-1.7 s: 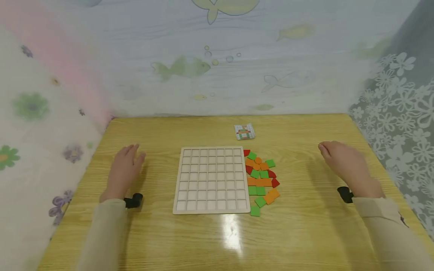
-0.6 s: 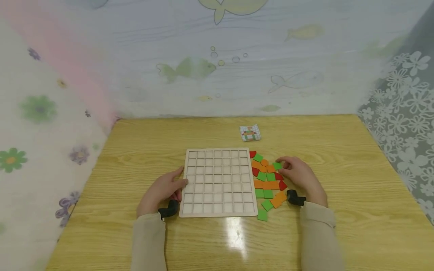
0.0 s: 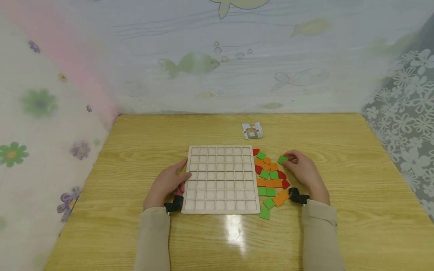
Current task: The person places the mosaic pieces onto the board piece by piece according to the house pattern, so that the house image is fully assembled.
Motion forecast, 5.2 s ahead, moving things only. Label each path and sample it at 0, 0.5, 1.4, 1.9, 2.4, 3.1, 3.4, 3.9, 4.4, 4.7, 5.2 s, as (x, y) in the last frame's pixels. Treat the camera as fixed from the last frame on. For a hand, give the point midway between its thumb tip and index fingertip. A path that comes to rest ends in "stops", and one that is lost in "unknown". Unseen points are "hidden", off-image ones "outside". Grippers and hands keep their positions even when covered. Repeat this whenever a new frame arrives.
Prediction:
green square tile: (283, 160) (267, 160) (215, 186) (201, 199) stops
left hand: (188, 166) (187, 166) (188, 165) (187, 166) (185, 167) (185, 167) (186, 166) (187, 164) (186, 158) stops
right hand: (281, 158) (265, 157) (212, 182) (199, 195) (199, 202) (198, 201) (205, 190) (225, 174) (250, 161) (259, 150) (259, 152)

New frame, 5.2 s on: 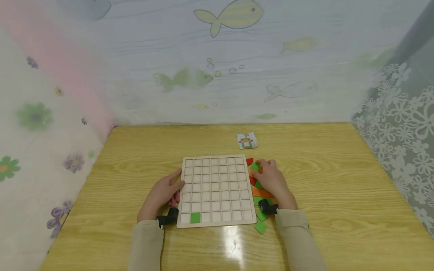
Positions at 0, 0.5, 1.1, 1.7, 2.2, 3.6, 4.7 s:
green square tile: (255, 167) (254, 169) (250, 169) (237, 179) (219, 194) (197, 209) (198, 209)
right hand: (252, 167) (252, 169) (246, 168) (233, 176) (214, 189) (195, 206) (204, 199)

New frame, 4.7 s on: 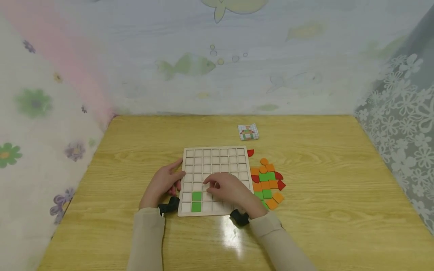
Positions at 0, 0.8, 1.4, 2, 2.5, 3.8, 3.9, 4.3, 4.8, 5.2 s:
green square tile: (271, 176) (271, 176) (271, 176) (271, 176) (271, 175) (271, 170) (271, 170) (271, 168) (265, 159) (252, 168)
right hand: (204, 187) (237, 171) (261, 167) (270, 174) (271, 174) (268, 171) (268, 171) (269, 168) (262, 157) (249, 166)

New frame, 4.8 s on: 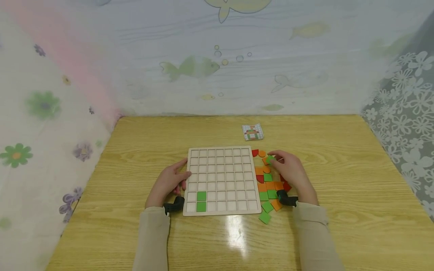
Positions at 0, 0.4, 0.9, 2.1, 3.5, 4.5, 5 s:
green square tile: (269, 160) (256, 168) (243, 173) (211, 179) (201, 188) stops
right hand: (267, 157) (254, 166) (241, 173) (210, 177) (201, 185) (201, 184) (211, 182)

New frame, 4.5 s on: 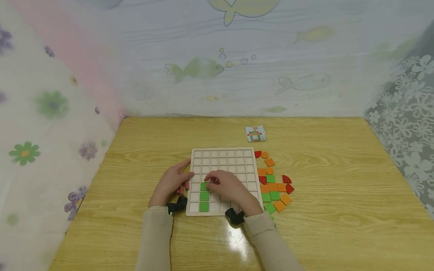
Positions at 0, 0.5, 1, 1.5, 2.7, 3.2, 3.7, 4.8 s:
right hand: (204, 183) (214, 181) (232, 181) (252, 179) (269, 179) (268, 179) (266, 180) (269, 188)

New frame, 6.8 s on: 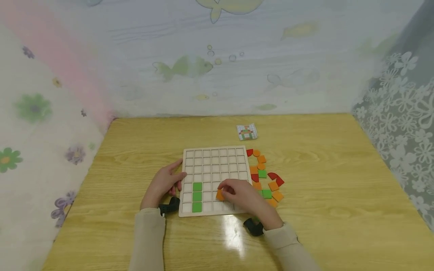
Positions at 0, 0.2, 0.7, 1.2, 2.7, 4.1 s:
orange square tile: (220, 195) (215, 196) (208, 204) stops
right hand: (218, 192) (213, 194) (206, 200) (205, 204) (234, 174) (248, 170)

